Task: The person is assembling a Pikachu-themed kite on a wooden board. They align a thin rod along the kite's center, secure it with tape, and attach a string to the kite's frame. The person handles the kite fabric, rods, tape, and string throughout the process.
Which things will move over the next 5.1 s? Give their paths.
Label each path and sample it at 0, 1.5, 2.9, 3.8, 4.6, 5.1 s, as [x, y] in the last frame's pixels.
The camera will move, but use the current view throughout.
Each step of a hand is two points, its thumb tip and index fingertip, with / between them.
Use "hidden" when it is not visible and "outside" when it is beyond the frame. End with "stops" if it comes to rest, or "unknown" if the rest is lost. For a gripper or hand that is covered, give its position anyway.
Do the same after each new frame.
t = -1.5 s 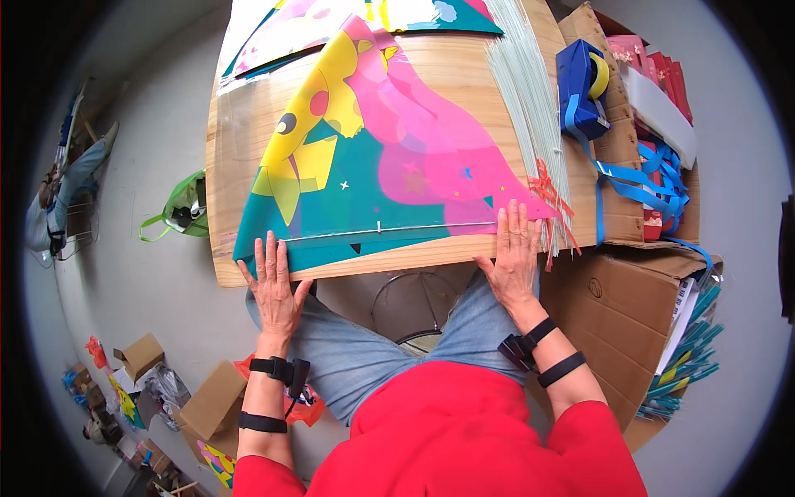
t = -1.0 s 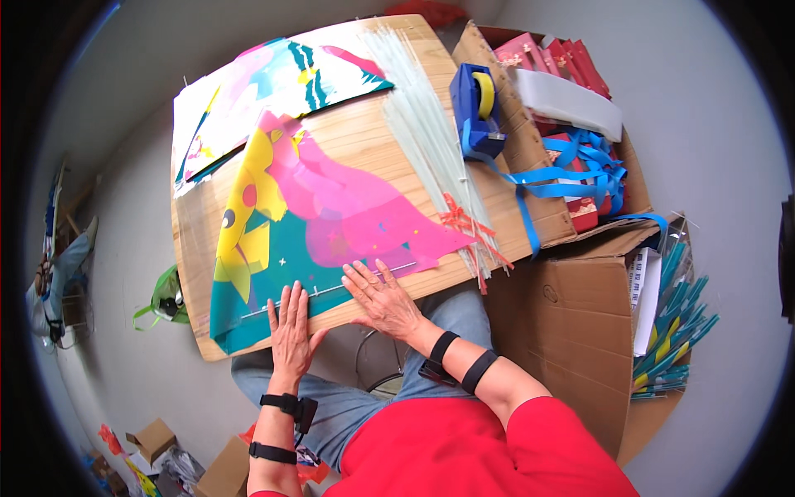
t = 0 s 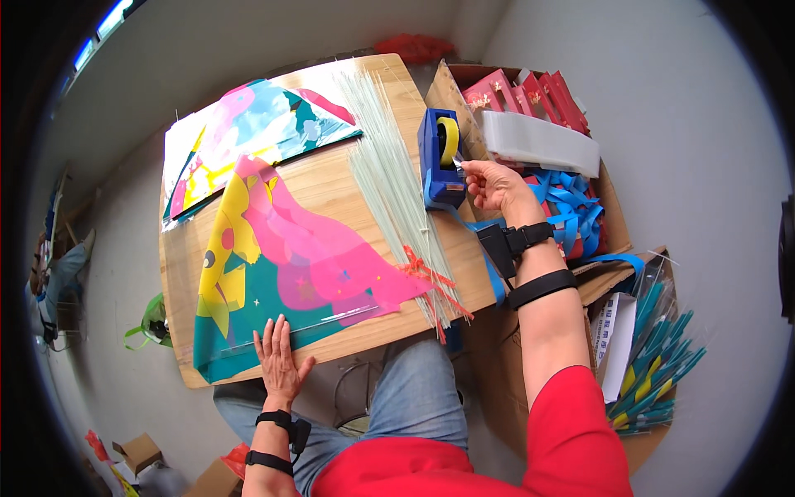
Pikachu kite sheet: [283, 265] [274, 282] [277, 292] stops
piece of clear tape: [457, 163] [311, 328] [313, 324] [310, 328] [365, 307] [335, 329]
left hand: [311, 359]/[287, 323] [310, 366]/[299, 342] [304, 354]/[297, 339] [308, 358]/[300, 341] [285, 356]/[255, 323] [288, 360]/[261, 326]
right hand: [458, 167]/[466, 174] [313, 330]/[316, 328] [314, 316]/[318, 315] [310, 320]/[314, 321] [364, 301]/[369, 298] [336, 323]/[339, 321]

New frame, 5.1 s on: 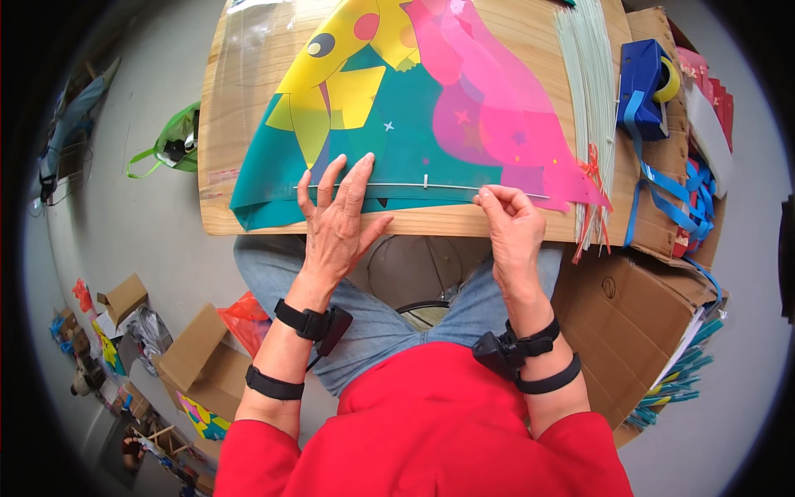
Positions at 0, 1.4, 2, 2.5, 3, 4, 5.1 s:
Pikachu kite sheet: [416, 118] [416, 124] [417, 124] [417, 123] [416, 121] [417, 121] [422, 101]
piece of clear tape: [476, 198] [437, 190] [437, 191] [436, 190] [440, 185] [437, 183] hidden
left hand: [384, 215]/[370, 159] [413, 231]/[430, 199] [415, 231]/[433, 196] [416, 231]/[433, 198] [416, 230]/[433, 198] [428, 236]/[443, 200] [403, 225]/[412, 177]
right hand: [483, 190]/[484, 189] [446, 186]/[447, 189] [446, 184]/[448, 187] [445, 183]/[448, 186] [456, 168]/[454, 182] [439, 172]/[465, 171] [625, 163]/[624, 158]

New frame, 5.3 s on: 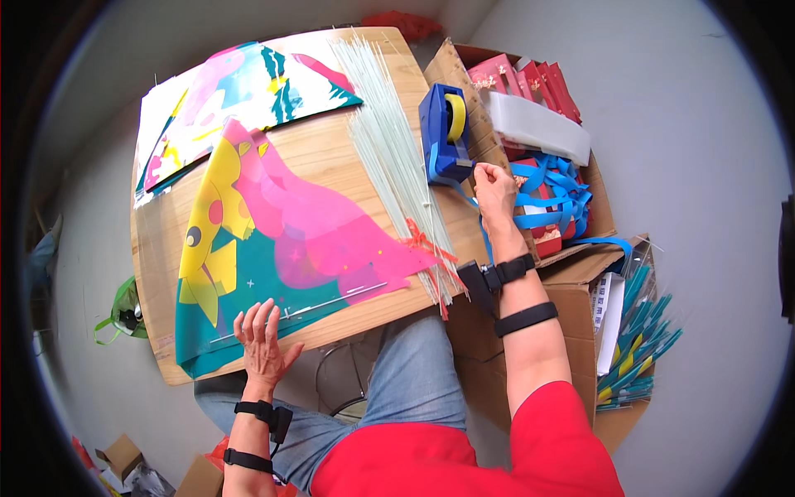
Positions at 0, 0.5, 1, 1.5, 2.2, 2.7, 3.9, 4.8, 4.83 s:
Pikachu kite sheet: [273, 252] [270, 252] [272, 251] [271, 250] [265, 267] [265, 274] stops
piece of clear tape: hidden [464, 147] [458, 174] [463, 170] [296, 331] [282, 321] [287, 317] stops
left hand: [298, 345]/[277, 310] [297, 346]/[279, 311] [293, 343]/[279, 308] [300, 336]/[284, 301] [240, 329]/[237, 311] [247, 329]/[250, 304] [259, 333]/[279, 310] stops
right hand: [473, 167]/[473, 169] [469, 154]/[467, 161] [458, 176]/[456, 181] [467, 175]/[472, 175] [308, 336]/[306, 316] [303, 328]/[302, 321] [307, 320]/[305, 316] stops

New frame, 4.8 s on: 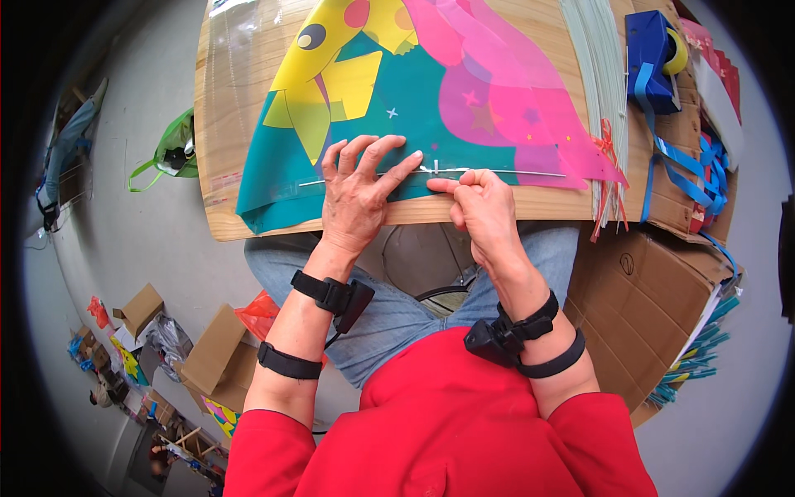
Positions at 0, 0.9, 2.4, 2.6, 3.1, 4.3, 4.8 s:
left hand: [383, 180]/[419, 157] [372, 177]/[409, 130] [369, 179]/[399, 122] [370, 179]/[404, 125] [372, 180]/[420, 137] [382, 179]/[424, 152] unknown
right hand: [454, 185]/[457, 177] [436, 180]/[458, 177] [433, 169]/[454, 166] [433, 172]/[453, 168] [436, 173]/[455, 169] [435, 177]/[454, 172] [451, 196]/[453, 173]

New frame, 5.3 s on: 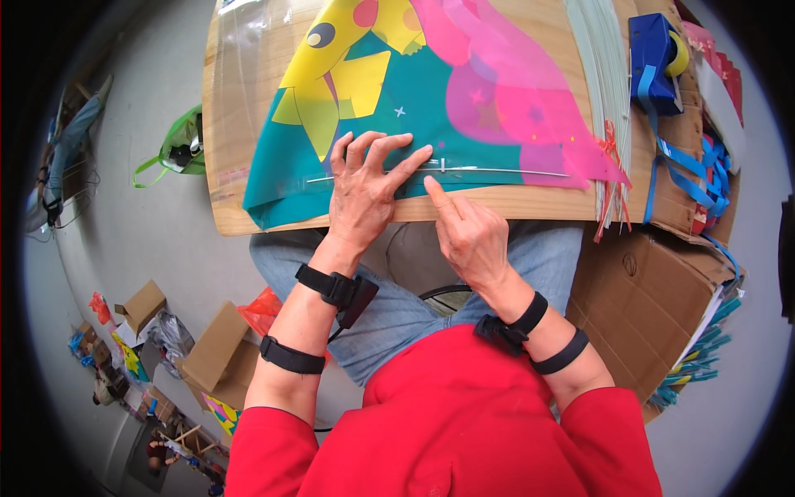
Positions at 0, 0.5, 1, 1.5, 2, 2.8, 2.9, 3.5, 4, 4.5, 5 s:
Pikachu kite sheet: [425, 108] [429, 88] [422, 86] [416, 74] [468, 165] outside outside outside [409, 56] [398, 45] [362, 53]
thin white rod with connector: [442, 168] [445, 171] [447, 169] [585, 20] stops
left hand: [387, 176]/[429, 150] [386, 172]/[416, 139] [420, 209]/[402, 150] [355, 210]/[303, 171] [412, 226]/[444, 205] unknown
right hand: [446, 215]/[429, 176] [437, 216]/[431, 177] [507, 205]/[535, 159] [519, 210]/[542, 171] [549, 284]/[649, 258] [675, 67]/[668, 59] [709, 71]/[703, 65] [667, 168]/[675, 164] [511, 187]/[509, 171] [531, 201]/[545, 170] [471, 102]/[467, 60]

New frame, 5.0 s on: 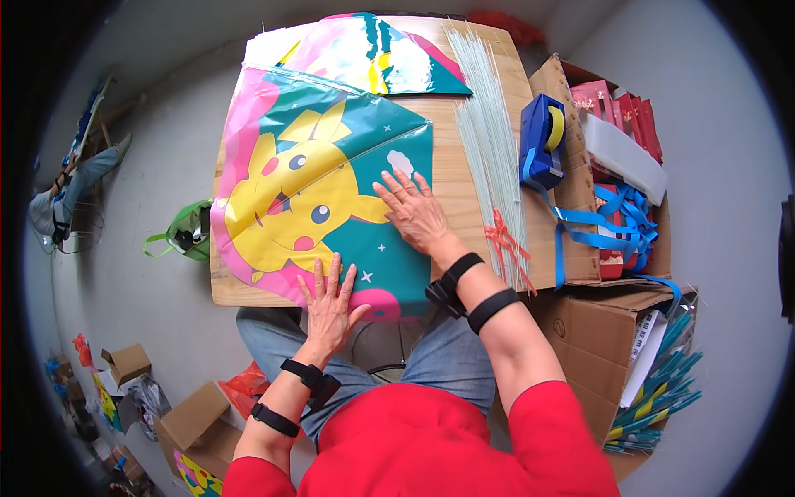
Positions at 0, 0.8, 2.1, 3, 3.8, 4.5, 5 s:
Pikachu kite sheet: [317, 186] [364, 179] [382, 189] [361, 207] stops
thin white rod with connector: hidden hidden [430, 214] [335, 272] [328, 280] [335, 280] [342, 282]
left hand: [363, 305]/[350, 266] [345, 286]/[345, 247] [386, 313]/[379, 278] [325, 300]/[317, 280] [304, 286]/[303, 279] [330, 287]/[326, 277] [334, 286]/[332, 277]
right hand: [390, 219]/[384, 188] [518, 232]/[521, 234] [446, 232]/[453, 233] [365, 272]/[364, 268] [343, 278]/[345, 273] [351, 277]/[352, 275] [363, 279]/[363, 275]

